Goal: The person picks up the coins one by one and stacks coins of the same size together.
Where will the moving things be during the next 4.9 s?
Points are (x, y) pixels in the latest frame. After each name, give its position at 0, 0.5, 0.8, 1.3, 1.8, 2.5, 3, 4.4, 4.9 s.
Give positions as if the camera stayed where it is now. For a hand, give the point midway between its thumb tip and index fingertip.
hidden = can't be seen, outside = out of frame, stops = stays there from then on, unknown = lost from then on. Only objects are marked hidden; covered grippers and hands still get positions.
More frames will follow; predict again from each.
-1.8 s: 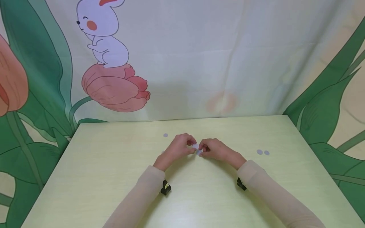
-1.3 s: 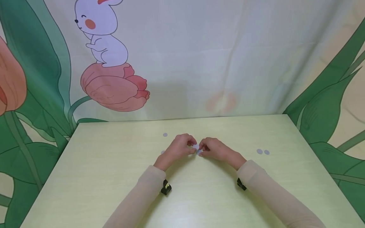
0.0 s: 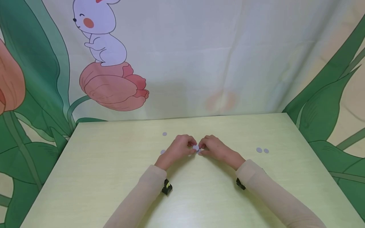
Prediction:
right hand: (194, 147) (194, 147) (194, 147) (195, 147) (197, 148) (197, 147) (198, 148) (196, 147) (205, 145)

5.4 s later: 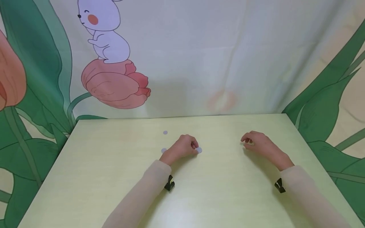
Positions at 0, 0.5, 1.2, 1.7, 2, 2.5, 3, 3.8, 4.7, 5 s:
right hand: (233, 140) (246, 143) (247, 144) (248, 147) (248, 147) (247, 147) stops

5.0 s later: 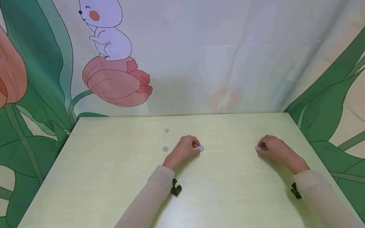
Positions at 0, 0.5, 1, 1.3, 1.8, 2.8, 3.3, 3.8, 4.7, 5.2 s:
medium silver coin: (258, 148) (258, 149) (256, 148) (254, 147) (250, 146) (245, 146) (243, 146) (242, 146) (238, 146) (233, 146)
right hand: (246, 145) (246, 145) (244, 145) (243, 145) (239, 144) (234, 143) (233, 143) (232, 143) (228, 143) (225, 144)

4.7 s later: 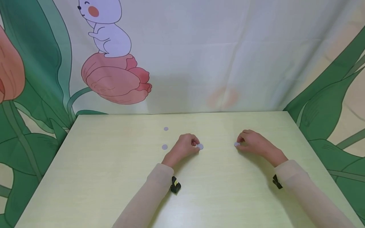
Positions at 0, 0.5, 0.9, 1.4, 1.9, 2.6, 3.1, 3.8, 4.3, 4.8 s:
medium silver coin: (237, 144) (232, 145) (230, 145) (227, 145) (223, 147) (218, 147) (211, 146) stops
right hand: (227, 142) (224, 142) (221, 142) (220, 143) (216, 144) (212, 144) (205, 143) stops

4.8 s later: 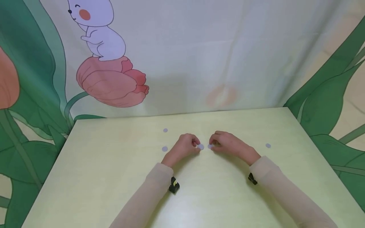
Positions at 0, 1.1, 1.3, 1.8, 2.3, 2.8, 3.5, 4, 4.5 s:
left hand: (194, 144) (193, 144) (192, 144) (168, 140) (159, 144) (162, 145) stops

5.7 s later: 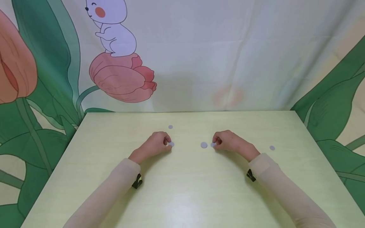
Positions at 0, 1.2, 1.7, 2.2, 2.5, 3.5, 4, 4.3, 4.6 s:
medium silver coin: (171, 144) (185, 145) (193, 144) (199, 144) (201, 143) (208, 142) (208, 142) (206, 143) (203, 141)
left hand: (168, 142) (181, 143) (188, 141) (193, 141) (195, 141) (201, 139) (201, 140) (200, 140) (196, 139)

